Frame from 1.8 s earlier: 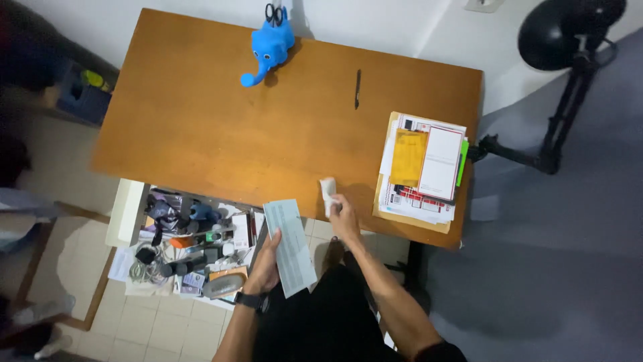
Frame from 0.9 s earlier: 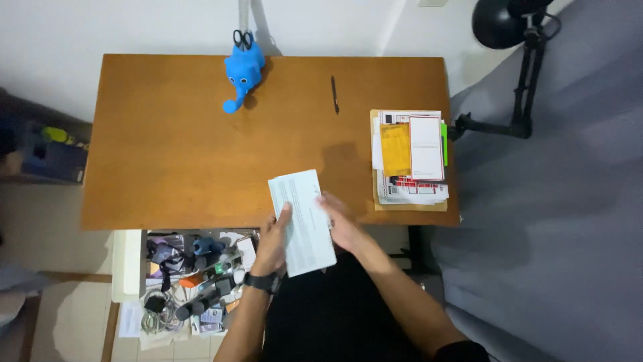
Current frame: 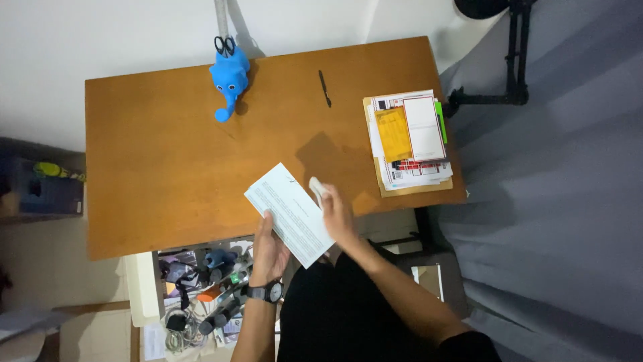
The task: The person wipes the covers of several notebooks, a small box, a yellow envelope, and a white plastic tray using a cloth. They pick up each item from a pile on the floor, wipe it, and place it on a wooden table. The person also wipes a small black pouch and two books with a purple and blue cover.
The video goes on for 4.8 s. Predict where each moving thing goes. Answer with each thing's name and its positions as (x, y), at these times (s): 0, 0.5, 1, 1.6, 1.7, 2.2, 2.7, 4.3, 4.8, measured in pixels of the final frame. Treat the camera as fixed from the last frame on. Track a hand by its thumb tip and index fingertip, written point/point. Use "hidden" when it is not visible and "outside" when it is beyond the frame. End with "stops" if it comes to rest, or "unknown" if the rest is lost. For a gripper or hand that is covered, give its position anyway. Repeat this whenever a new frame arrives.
light blue envelope: (290, 214) (287, 200) (308, 173) (404, 126) (404, 126) (416, 127) (421, 131) stops
crumpled white cloth: (318, 189) (289, 212) (330, 176) (328, 182) stops
brown envelope with white edges: (428, 282) (428, 282) (428, 282) (428, 282) (428, 282) (428, 282) (428, 282) (423, 289) (394, 307)
left hand: (268, 208)/(273, 198) (268, 200)/(272, 198) (298, 163)/(297, 163) (337, 192)/(327, 188) (335, 197)/(325, 194) (326, 224)/(319, 216) (294, 296)/(294, 289) outside (379, 340)/(362, 324)
right hand: (318, 197)/(315, 189) (301, 227)/(295, 206) (334, 183)/(332, 172) (417, 144)/(425, 133) (416, 144)/(426, 134) (434, 152)/(430, 147) (405, 217)/(408, 212) (431, 314)/(433, 317) (419, 340)/(418, 337)

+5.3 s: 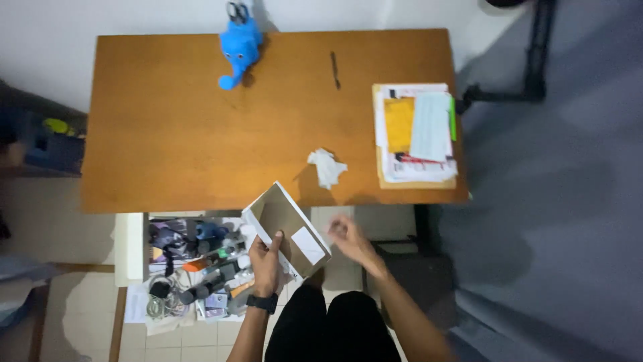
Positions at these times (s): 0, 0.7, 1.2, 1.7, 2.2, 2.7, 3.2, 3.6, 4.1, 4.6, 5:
light blue envelope: (430, 127) (430, 127) (430, 127) (430, 127) (430, 127) (430, 127) (430, 127) (430, 127) (430, 127) (430, 127) (447, 119)
crumpled white cloth: (327, 167) (286, 165) (352, 151) (343, 139) (329, 149) (317, 158) (321, 163) stops
brown envelope with white edges: (286, 230) (294, 183) (312, 156) (315, 147) (278, 140) (273, 128) (408, 124) (446, 107) (452, 105) (437, 115) (430, 119)
left hand: (280, 233)/(276, 231) (289, 193)/(293, 178) (287, 170)/(284, 160) (296, 150)/(291, 147) (261, 143)/(261, 141) (256, 139)/(257, 140) (383, 136)/(374, 130) (435, 130)/(415, 123) (433, 124)/(420, 121) (419, 133)/(411, 132) (412, 137)/(409, 137)
right hand: (326, 232)/(329, 224) (292, 180)/(278, 168) (347, 143)/(347, 140) (344, 142)/(339, 123) (299, 161)/(307, 156) (321, 158)/(319, 138) (419, 146)/(425, 139) (442, 127)/(460, 119) (437, 123)/(459, 114) (456, 128)/(455, 119) (452, 128)/(449, 129)

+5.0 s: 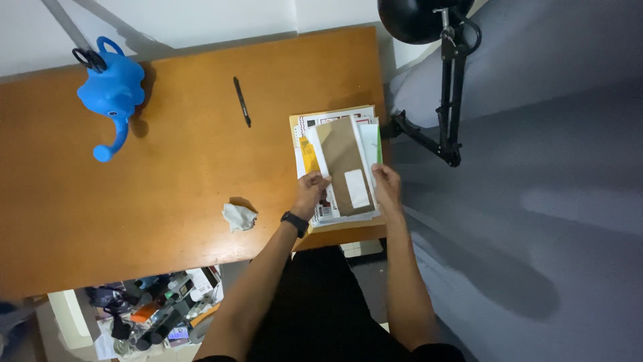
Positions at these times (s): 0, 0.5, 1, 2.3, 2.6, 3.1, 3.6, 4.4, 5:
light blue envelope: (372, 149) (373, 142) (355, 157) (359, 152) (360, 150) (354, 156) stops
brown envelope with white edges: (344, 166) (349, 162) (344, 123) (354, 115) (354, 115) hidden hidden hidden hidden
white plastic tray: (72, 318) (72, 318) (72, 318) (72, 318) (72, 318) (72, 318) (72, 318) (72, 318) (69, 303)
left hand: (331, 179)/(328, 178) (339, 173)/(336, 170) (340, 176)/(336, 165) (341, 174)/(341, 164) (339, 177)/(338, 164) (265, 259)/(267, 250) (241, 361)/(242, 354) outside unknown
right hand: (373, 166)/(372, 164) (371, 164)/(372, 161) (344, 182)/(368, 167) (352, 173)/(370, 157) (345, 173)/(373, 155) (319, 191)/(334, 168) (242, 342)/(241, 327) (134, 340)/(134, 336) (87, 297)/(87, 300)

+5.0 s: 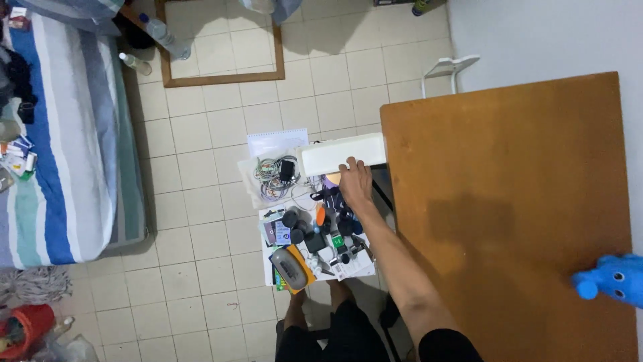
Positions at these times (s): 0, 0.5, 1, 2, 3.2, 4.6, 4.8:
white plastic tray: (344, 154) (313, 165) (319, 358) outside outside outside outside
right hand: (351, 175)/(344, 170) (321, 188)/(312, 180) outside outside outside outside outside

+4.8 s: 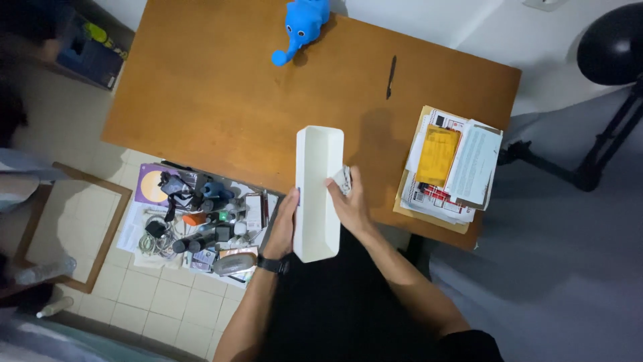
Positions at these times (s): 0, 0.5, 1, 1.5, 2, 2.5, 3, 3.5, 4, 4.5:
crumpled white cloth: (344, 180) (337, 182) (344, 193) (323, 178) (302, 163) (289, 232) (320, 193) (344, 171) stops
white plastic tray: (318, 193) (313, 204) (316, 173) (296, 177) (301, 205) (289, 183) (296, 138) (356, 90) (340, 85) (375, 59)
black pen: (391, 76) (391, 76) (391, 76) (391, 76) (391, 76) (391, 76) (391, 76) (391, 76) (395, 69) (432, 74)
left hand: (299, 185)/(314, 181) (289, 191)/(285, 178) (277, 186)/(273, 193) (290, 190)/(292, 182) (274, 187)/(305, 196) (270, 166)/(285, 172) (303, 123)/(288, 124) (353, 84)/(347, 85) (347, 77)/(342, 79) (382, 43)/(374, 55)
right hand: (327, 178)/(342, 174) (331, 192)/(337, 180) (349, 176)/(346, 172) (305, 196)/(314, 205) (300, 184)/(293, 167) (292, 233)/(281, 228) (327, 189)/(321, 186) (382, 120)/(384, 120) (388, 78)/(395, 86) (428, 80)/(429, 91)

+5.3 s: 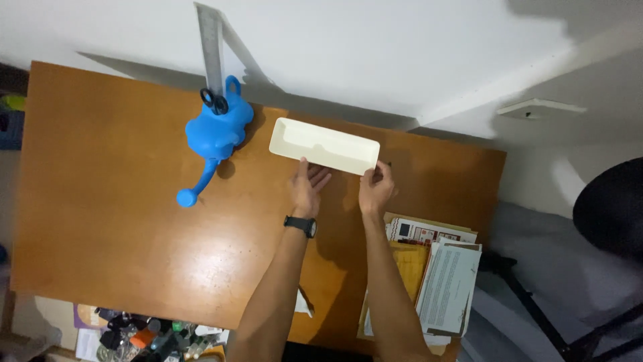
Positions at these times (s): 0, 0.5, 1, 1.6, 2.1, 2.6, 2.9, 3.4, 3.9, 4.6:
crumpled white cloth: (302, 304) (302, 304) (302, 304) (302, 304) (302, 304) (302, 304) (302, 304) (302, 304) (286, 294) outside
black card pouch with lanyard: (116, 320) (116, 320) (116, 320) (116, 320) (116, 320) (105, 313) (63, 361) outside outside outside
left hand: (305, 154)/(310, 160) (296, 165)/(294, 159) (285, 199)/(284, 190) outside outside outside outside outside outside outside
right hand: (373, 170)/(376, 164) (376, 164)/(379, 156) (368, 179)/(377, 171) outside (108, 341)/(108, 327) (116, 323)/(122, 308) outside/(82, 354) outside (271, 325)/(275, 315) outside

